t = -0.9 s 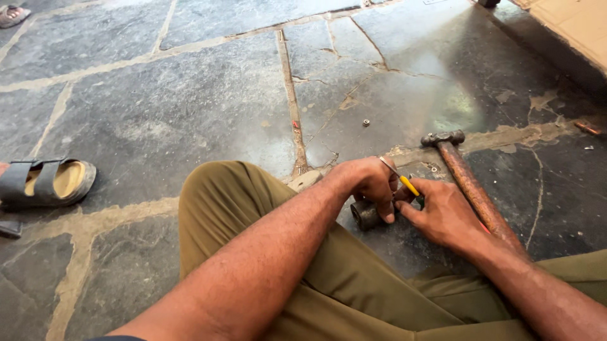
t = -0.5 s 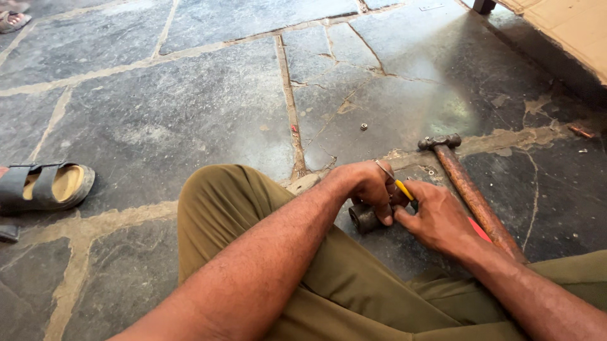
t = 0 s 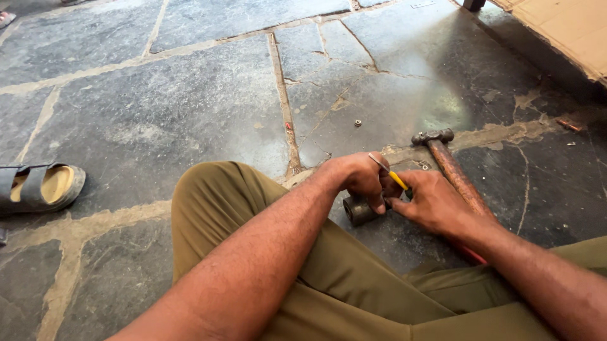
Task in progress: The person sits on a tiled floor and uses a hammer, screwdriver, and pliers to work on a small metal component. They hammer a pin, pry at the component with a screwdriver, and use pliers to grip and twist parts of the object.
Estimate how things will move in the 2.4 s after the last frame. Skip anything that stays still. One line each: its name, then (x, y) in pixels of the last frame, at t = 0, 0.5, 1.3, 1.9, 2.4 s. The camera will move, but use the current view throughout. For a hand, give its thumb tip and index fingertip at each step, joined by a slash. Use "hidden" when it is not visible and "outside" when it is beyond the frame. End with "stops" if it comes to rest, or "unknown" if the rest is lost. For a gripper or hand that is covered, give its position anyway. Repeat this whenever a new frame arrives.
left hand: (380, 213)/(381, 194) (379, 209)/(386, 191) (381, 200)/(389, 188) stops

